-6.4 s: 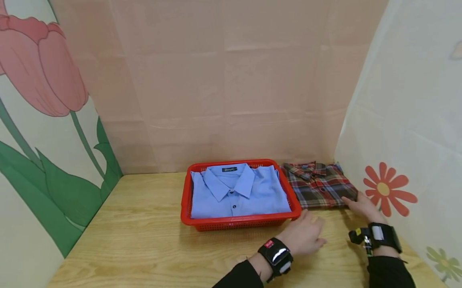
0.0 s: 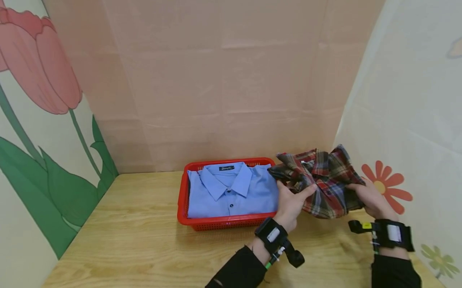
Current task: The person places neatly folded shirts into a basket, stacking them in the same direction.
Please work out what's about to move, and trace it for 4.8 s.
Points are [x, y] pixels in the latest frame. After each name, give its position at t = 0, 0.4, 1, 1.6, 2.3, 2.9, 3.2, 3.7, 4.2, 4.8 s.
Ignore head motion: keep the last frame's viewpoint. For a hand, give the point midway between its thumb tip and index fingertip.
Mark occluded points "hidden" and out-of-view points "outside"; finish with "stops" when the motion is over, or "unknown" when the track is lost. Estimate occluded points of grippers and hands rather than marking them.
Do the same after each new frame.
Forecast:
red plaid folded shirt: [320, 181] [318, 177] [308, 173] [303, 171] [288, 170] [271, 171] [263, 171] [249, 175] [239, 182] [237, 187]
left hand: [305, 181] [309, 180] [305, 169] [289, 167] [274, 168] [254, 170] [246, 168] [231, 170] [222, 176] [210, 178]

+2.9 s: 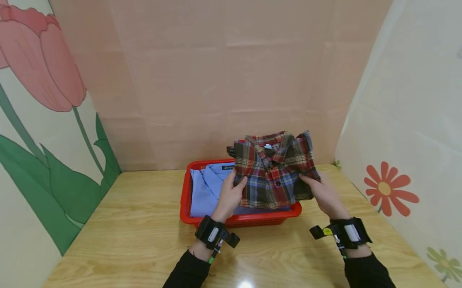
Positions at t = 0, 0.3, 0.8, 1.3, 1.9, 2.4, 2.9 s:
red plaid folded shirt: [274, 170] [266, 170] [252, 174] [242, 181] [239, 186] stops
left hand: [257, 169] [249, 167] [234, 169] [224, 175] [212, 177] [225, 182] [222, 185]
right hand: [309, 170] [302, 171] [288, 177] [280, 181] [287, 174] [281, 179] [278, 181]

